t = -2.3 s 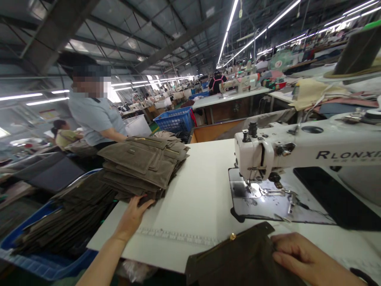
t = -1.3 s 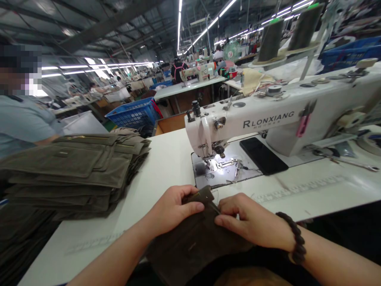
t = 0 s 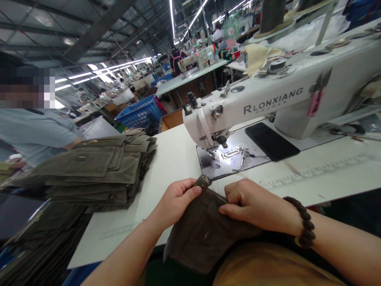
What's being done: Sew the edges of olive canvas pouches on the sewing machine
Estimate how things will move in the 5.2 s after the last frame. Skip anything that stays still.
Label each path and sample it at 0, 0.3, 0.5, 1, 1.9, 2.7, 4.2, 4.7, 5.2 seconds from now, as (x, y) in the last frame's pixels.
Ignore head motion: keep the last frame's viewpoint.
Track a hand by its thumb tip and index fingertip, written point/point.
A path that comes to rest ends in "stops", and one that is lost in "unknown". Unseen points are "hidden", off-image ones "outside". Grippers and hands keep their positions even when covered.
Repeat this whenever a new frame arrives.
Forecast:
olive canvas zipper pouch: (205, 229) (206, 229) (206, 231) (206, 235) (197, 228) (198, 220) (195, 192) stops
left hand: (205, 189)/(206, 190) (205, 194)/(205, 190) (204, 195)/(205, 193) (205, 196)/(207, 193) (200, 191)/(200, 189) (203, 185)/(204, 184) (206, 168)/(208, 170) (207, 168)/(210, 166) (206, 167)/(208, 168)
right hand: (221, 209)/(243, 213) (219, 208)/(241, 214) (219, 211)/(243, 215) (221, 215)/(245, 218) (223, 213)/(228, 212) (226, 211)/(215, 202) unknown

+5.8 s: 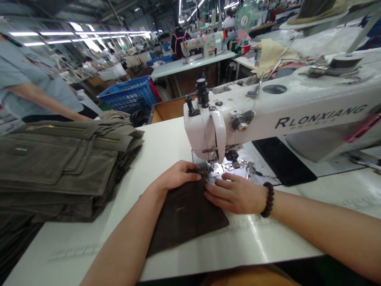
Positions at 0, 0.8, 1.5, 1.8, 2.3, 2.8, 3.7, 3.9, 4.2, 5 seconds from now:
olive canvas zipper pouch: (186, 213) (191, 215) (194, 194) (196, 193) (194, 192) (193, 192) (193, 191) (193, 189) (191, 186) (181, 177)
left hand: (201, 178)/(205, 176) (197, 175)/(197, 176) (204, 161)/(208, 155) (206, 162)/(210, 153) (206, 160)/(211, 156) (207, 160)/(210, 158) (205, 160)/(210, 157) (204, 158)/(209, 155) (203, 155)/(208, 152) (205, 186)/(213, 182)
right hand: (218, 200)/(207, 196) (217, 199)/(211, 195) (221, 185)/(217, 184) (222, 188)/(216, 183) (220, 188)/(214, 184) (220, 189)/(213, 183) (219, 187)/(213, 182) (219, 185)/(213, 180) (217, 182)/(214, 179) (234, 184)/(236, 177)

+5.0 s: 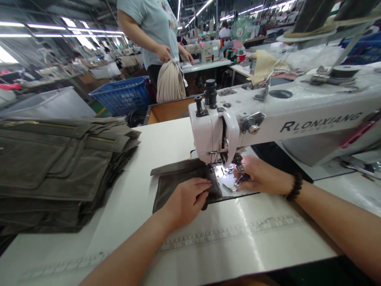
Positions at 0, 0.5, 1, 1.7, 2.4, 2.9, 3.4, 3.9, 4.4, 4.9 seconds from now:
olive canvas zipper pouch: (182, 181) (183, 181) (186, 180) (186, 182) (186, 184) (185, 183) (185, 180) (184, 171) (184, 164) (183, 162)
left hand: (207, 190)/(215, 186) (207, 176)/(214, 175) (213, 190)/(215, 188) (218, 197)/(220, 194) (217, 201)/(220, 193) (217, 199)/(220, 194) (213, 198)/(219, 191) (210, 185)/(216, 181) (209, 176)/(212, 174) (209, 170)/(211, 170)
right hand: (236, 187)/(237, 180) (225, 191)/(222, 191) (225, 199)/(230, 201) (230, 204)/(231, 205) (232, 208)/(239, 207) (231, 202)/(225, 198) (228, 198)/(225, 195) (223, 190)/(219, 183) stops

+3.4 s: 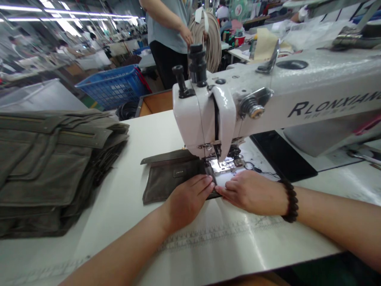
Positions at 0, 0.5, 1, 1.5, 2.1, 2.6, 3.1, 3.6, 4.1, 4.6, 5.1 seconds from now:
olive canvas zipper pouch: (177, 176) (176, 166) (176, 158) (175, 157) (168, 168) (168, 170) (207, 227) (206, 226) (205, 225) stops
left hand: (207, 195)/(214, 187) (205, 181)/(211, 176) (203, 170)/(207, 169) (204, 165)/(206, 164) (203, 171)/(204, 171) (207, 175)/(206, 173) (205, 196)/(208, 176) (196, 206)/(213, 181) (194, 202)/(212, 176) (192, 202)/(209, 179) (199, 204)/(216, 184)
right hand: (225, 195)/(220, 191) (219, 186)/(215, 178) (219, 184)/(215, 177) (218, 183)/(214, 176) (219, 184)/(214, 177) (218, 185)/(215, 178) (225, 192)/(214, 185) (220, 199)/(217, 191) (215, 195)/(210, 176) (216, 195)/(210, 176) (224, 199)/(221, 198)

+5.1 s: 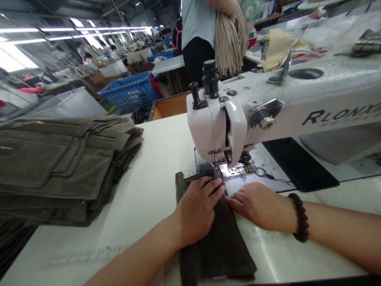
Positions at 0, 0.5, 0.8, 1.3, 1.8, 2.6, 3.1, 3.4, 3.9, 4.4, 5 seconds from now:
olive canvas zipper pouch: (213, 227) (206, 216) (207, 220) (208, 222) (208, 219) (209, 219) (207, 220) (208, 222) (208, 215) (203, 194) (199, 175)
left hand: (209, 207)/(226, 189) outside/(241, 248) (233, 280)/(240, 262) outside/(244, 270) (235, 282)/(243, 267) (238, 283)/(243, 269) outside/(244, 269) outside/(246, 269) outside/(244, 260) (222, 244)/(232, 230) (216, 212)/(223, 202)
right hand: (234, 204)/(231, 203) (261, 268)/(251, 258) outside/(253, 278) outside/(254, 279) outside/(254, 279) outside outside/(252, 272) outside/(255, 281) outside/(257, 284) (240, 249)/(247, 253) (230, 212)/(238, 216)

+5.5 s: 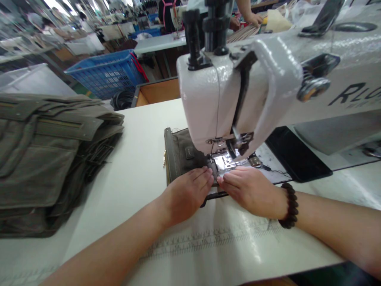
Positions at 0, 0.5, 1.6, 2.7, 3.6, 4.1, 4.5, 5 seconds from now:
olive canvas zipper pouch: (188, 156) (187, 151) (189, 152) (183, 146) (182, 144) (180, 183) (190, 210) (191, 209)
left hand: (206, 189)/(214, 179) (205, 180)/(213, 172) (206, 183)/(213, 175) (201, 168)/(209, 164) (203, 164)/(208, 160) (196, 195)/(196, 191) (212, 188)/(212, 176) (215, 193)/(219, 176)
right hand: (220, 186)/(226, 190) (222, 181)/(223, 183) (236, 171)/(230, 172) (227, 182)/(218, 177) (227, 183)/(218, 178) (230, 183)/(218, 177) (234, 188)/(219, 182) (231, 185)/(224, 182)

